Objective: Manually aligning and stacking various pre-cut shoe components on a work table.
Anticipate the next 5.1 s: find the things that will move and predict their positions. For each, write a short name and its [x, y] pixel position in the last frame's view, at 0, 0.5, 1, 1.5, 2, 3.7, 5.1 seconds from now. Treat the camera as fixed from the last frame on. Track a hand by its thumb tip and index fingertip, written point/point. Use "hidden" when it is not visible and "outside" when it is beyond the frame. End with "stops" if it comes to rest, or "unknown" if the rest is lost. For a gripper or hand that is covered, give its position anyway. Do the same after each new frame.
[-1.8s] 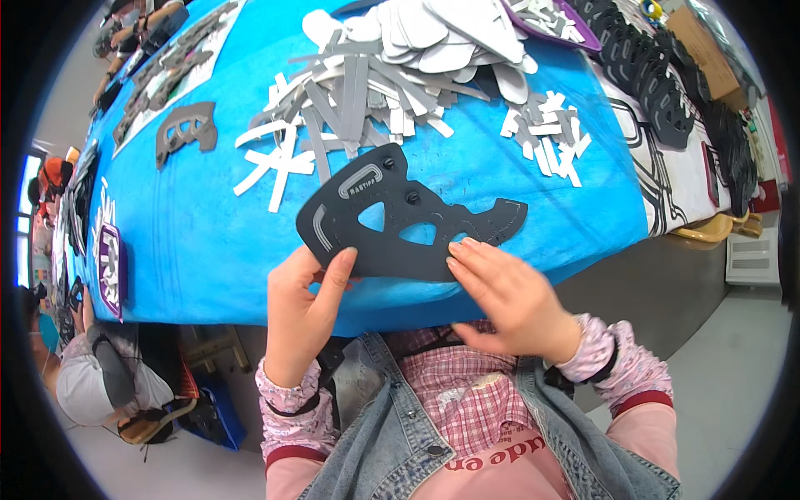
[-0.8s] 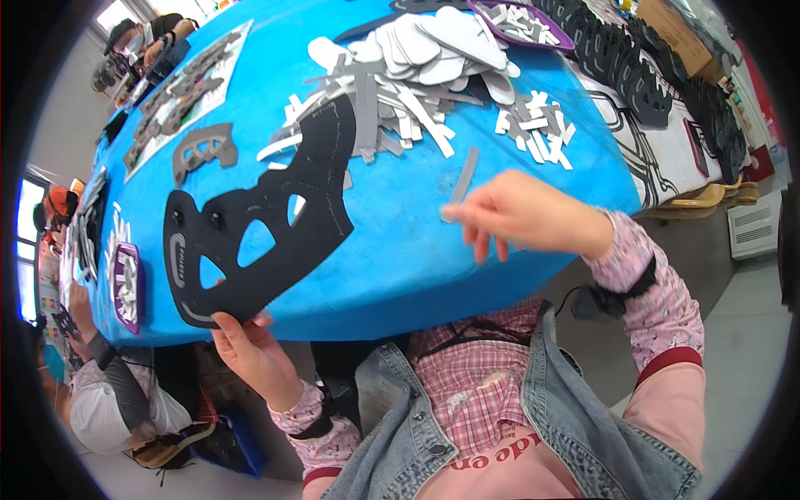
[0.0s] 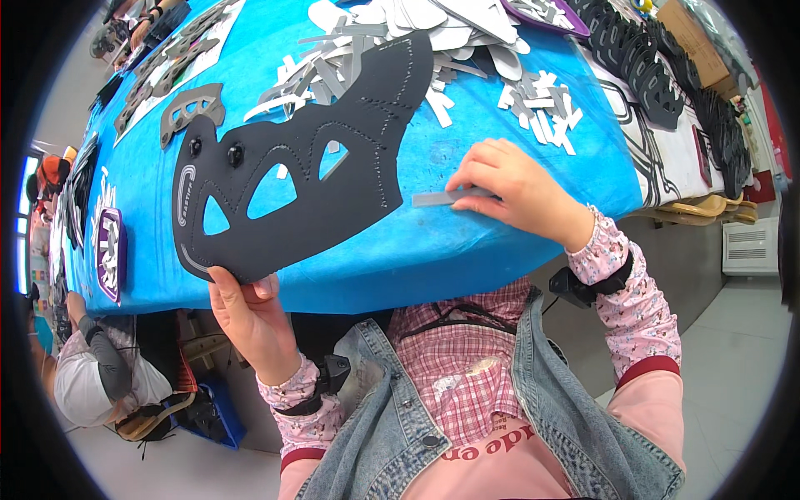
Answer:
black shoe upper panel with cutouts: [285, 181] [460, 193] [525, 116] [531, 120] [522, 126] [466, 205] [468, 208]
long gray and white strip: [450, 197] [475, 196] [475, 196] [453, 211] [451, 212] [473, 205] [473, 205]
left hand: [208, 272]/[238, 263] [366, 254]/[375, 239] [394, 242]/[393, 223] [405, 235]/[414, 211] [402, 238]/[410, 209] [370, 250]/[365, 226] [376, 260]/[372, 235]
right hand: [464, 207]/[457, 189] [523, 218]/[513, 193] [599, 156]/[580, 146] [606, 151]/[580, 145] [601, 150]/[573, 151] [524, 214]/[536, 225] [529, 209]/[541, 220]

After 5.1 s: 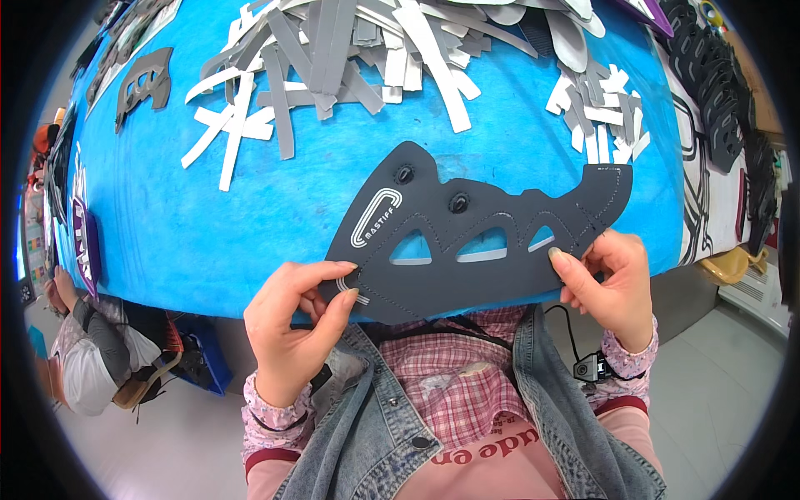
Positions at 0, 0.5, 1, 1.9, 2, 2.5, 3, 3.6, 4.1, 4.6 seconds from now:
black shoe upper panel with cutouts: [472, 244] [471, 243] [471, 244] [471, 244] [471, 244] [471, 244] [471, 244] [463, 244] [454, 239] [455, 227]
left hand: [347, 292]/[341, 267] [346, 293]/[340, 268] [347, 294]/[338, 269] [347, 294]/[339, 269] [347, 294]/[339, 269] [347, 293]/[339, 269] [348, 293]/[340, 268] [344, 291]/[336, 267] [343, 284]/[335, 260] [437, 324]/[434, 259]

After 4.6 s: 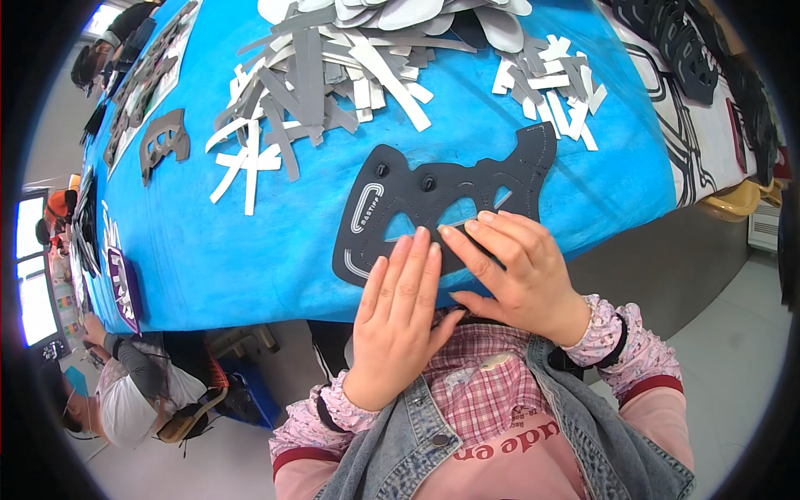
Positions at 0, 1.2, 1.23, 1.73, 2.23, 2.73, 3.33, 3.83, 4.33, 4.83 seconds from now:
black shoe upper panel with cutouts: [444, 215] [448, 223] [453, 230] [619, 148] [436, 99] [427, 208] [429, 217] stops
long gray and white strip: [452, 225] [471, 248] [476, 258] [459, 190] [434, 105] [432, 235] [421, 246] [421, 246] hidden hidden
oval black and white fabric pad: hidden outside outside outside outside outside outside outside [396, 245] [435, 270]
left hand: [450, 309]/[430, 246] [338, 262]/[250, 191] [341, 267]/[251, 193] [349, 282]/[310, 193] [322, 271]/[311, 202] [343, 260]/[299, 202] [410, 258]/[355, 169] [382, 267]/[330, 193] [383, 243]/[378, 197] [417, 338]/[341, 202]
right hand: [462, 286]/[449, 232] [575, 223]/[547, 175] [571, 231]/[541, 189] [616, 229]/[629, 194] [483, 106]/[458, 81] outside outside [516, 46]/[471, 17] [448, 244]/[446, 205] [515, 186]/[503, 132]

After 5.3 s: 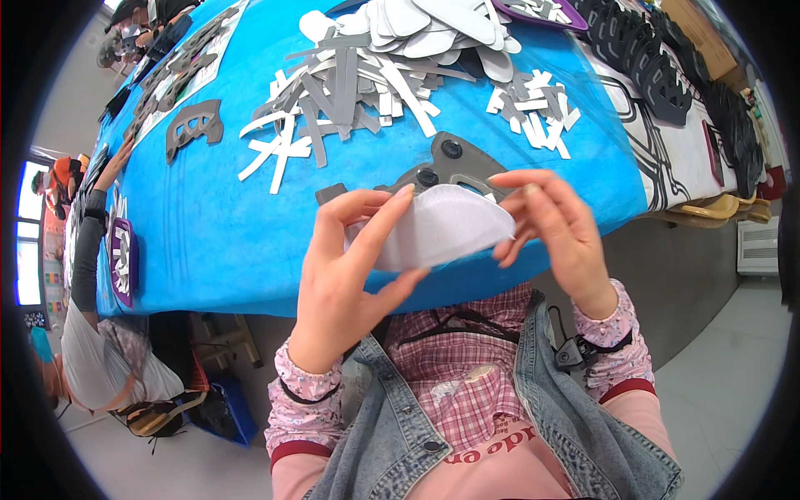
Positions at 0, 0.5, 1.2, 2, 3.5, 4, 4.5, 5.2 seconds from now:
oval black and white fabric pad: [431, 229] [446, 213] [452, 217] [449, 236] [444, 230] stops
left hand: [413, 269]/[409, 190] [418, 267]/[406, 186] [394, 271]/[381, 212] [393, 288]/[378, 238] [380, 268]/[367, 229] [382, 270]/[373, 229] [385, 270]/[376, 237] [384, 273]/[373, 242]
right hand: [508, 214]/[488, 184] [513, 226]/[508, 188] [520, 235]/[517, 196] [516, 249]/[512, 209] [516, 237]/[508, 206] [520, 243]/[513, 212] [520, 237]/[512, 205] [519, 234]/[509, 202]

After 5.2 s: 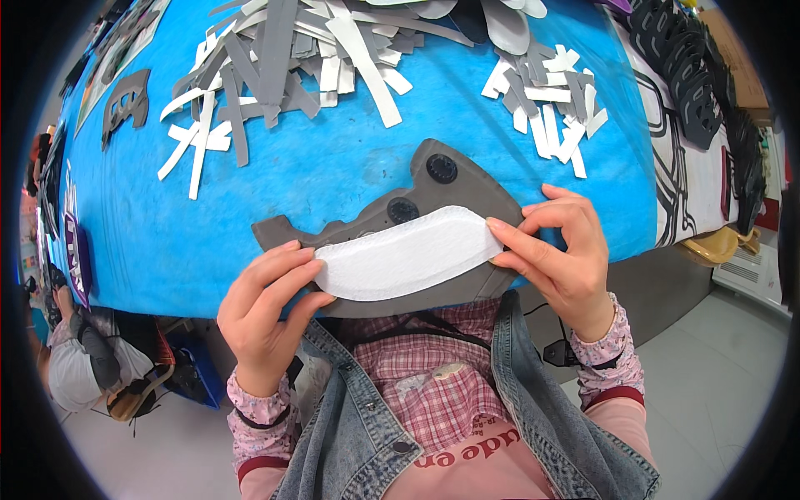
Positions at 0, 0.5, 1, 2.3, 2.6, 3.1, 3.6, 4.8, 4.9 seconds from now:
black shoe upper panel with cutouts: [402, 237] [402, 237] [402, 237] [402, 237] [402, 237] [402, 237] [402, 237] [446, 282] [445, 272]
oval black and white fabric pad: [406, 255] [407, 258] [408, 256] [408, 258] [409, 257] [408, 255] [410, 253] [419, 251] [434, 235]
left hand: [330, 294]/[313, 263] [331, 297]/[313, 264] [332, 299]/[313, 264] [334, 294]/[327, 264] [335, 297]/[326, 262] [333, 291]/[325, 261] [408, 315]/[400, 262] [323, 325]/[256, 263] [300, 332]/[229, 269]

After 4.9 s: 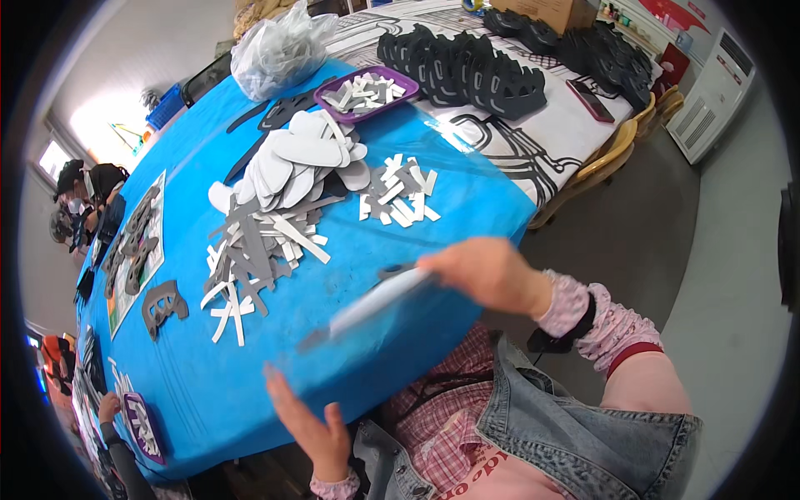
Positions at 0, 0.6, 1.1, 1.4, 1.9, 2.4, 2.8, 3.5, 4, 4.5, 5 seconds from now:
black shoe upper panel with cutouts: [375, 304] [518, 97] [510, 98] stops
gray-backed black shoe upper panel: [162, 306] [162, 306] [162, 306] [162, 306] [150, 308] [336, 351] [285, 354] [255, 401] [255, 415] [240, 445] [244, 453]
short gray and white strip: hidden hidden hidden hidden hidden [428, 204] [404, 221] [363, 288] [363, 303] [356, 281] [352, 271]
left hand: [333, 397]/[276, 370] [312, 394]/[270, 371] [238, 372]/[209, 345] [206, 325]/[194, 308] [113, 357]/[104, 324] [261, 366]/[245, 357] [211, 398]/[209, 382] [174, 432]/[140, 405] [177, 444]/[144, 414] [178, 467]/[159, 446] [182, 476]/[178, 463]
right hand: [447, 289]/[428, 260] [526, 99]/[538, 101] [495, 131]/[498, 102] [450, 202]/[447, 166] [447, 207]/[441, 173] [432, 213]/[430, 193] [417, 233]/[404, 219] [377, 284]/[369, 281] [372, 305]/[362, 295] [357, 286]/[373, 274] [358, 273]/[355, 272]

